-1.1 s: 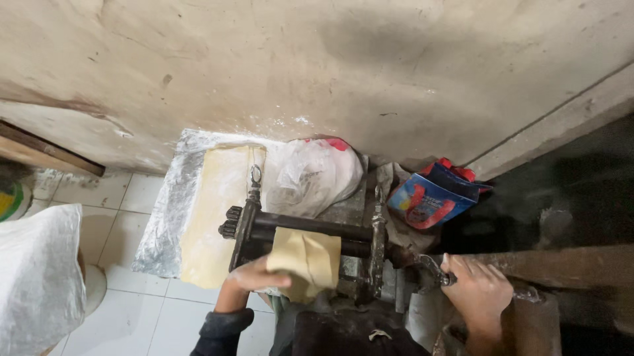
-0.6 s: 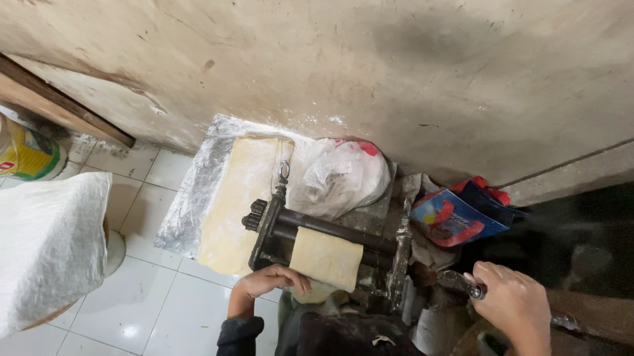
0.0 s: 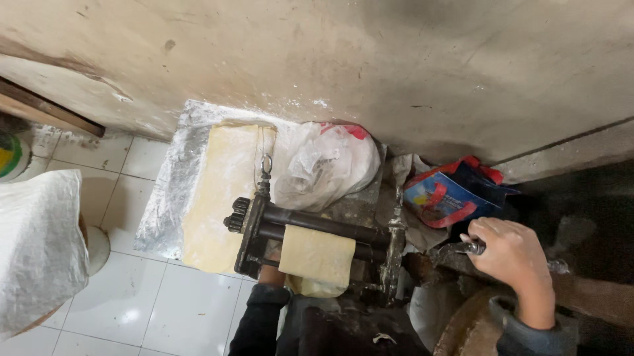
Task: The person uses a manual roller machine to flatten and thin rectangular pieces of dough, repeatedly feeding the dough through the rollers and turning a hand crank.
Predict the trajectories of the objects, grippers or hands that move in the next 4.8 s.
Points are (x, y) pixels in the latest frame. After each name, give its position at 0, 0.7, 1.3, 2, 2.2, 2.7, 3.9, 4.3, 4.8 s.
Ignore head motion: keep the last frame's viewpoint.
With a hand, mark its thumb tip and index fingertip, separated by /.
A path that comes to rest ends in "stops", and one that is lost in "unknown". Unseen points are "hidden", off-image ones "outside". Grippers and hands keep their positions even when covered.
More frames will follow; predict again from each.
pale yellow dough strip: (317, 259) (325, 278) (322, 274) (320, 268) (323, 266) (315, 267) (329, 260) (324, 268) (319, 273)
metal hand crank: (477, 247) (422, 237) (426, 345) (427, 282) (425, 327) (433, 208) (421, 305) (487, 276) (417, 302)
left hand: (289, 251)/(292, 244) (293, 271)/(297, 270) (290, 261)/(295, 257) (300, 262)/(303, 254) (304, 256)/(307, 247) (304, 243)/(305, 233) (321, 269)/(319, 253) (330, 265)/(325, 247) (316, 248)/(320, 239)
right hand: (466, 239)/(476, 233) (418, 238)/(418, 235) (413, 346)/(429, 353) (409, 279)/(419, 279) (416, 339)/(434, 344) (437, 202)/(437, 202) (405, 317)/(422, 318) (488, 262)/(495, 276) (400, 299)/(417, 306)

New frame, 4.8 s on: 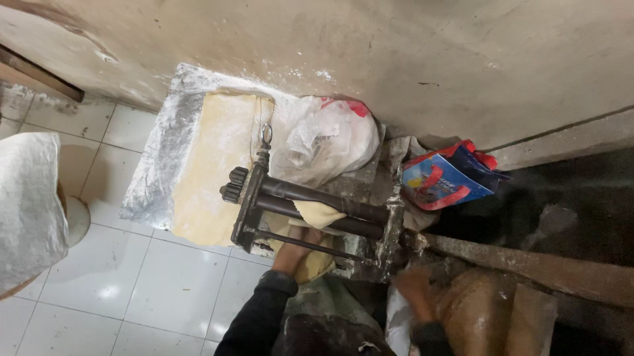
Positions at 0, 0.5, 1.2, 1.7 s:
pale yellow dough strip: (313, 242) (314, 246) (308, 249) (323, 260)
metal hand crank: (404, 275) (473, 228) (443, 298) (423, 250)
left hand: (311, 218)/(315, 210) (306, 214)/(317, 212) (306, 209)/(319, 210) (330, 266)/(334, 271)
right hand: (388, 272)/(404, 279) (495, 207)/(486, 229) (441, 309)/(440, 296) (409, 228)/(413, 226)

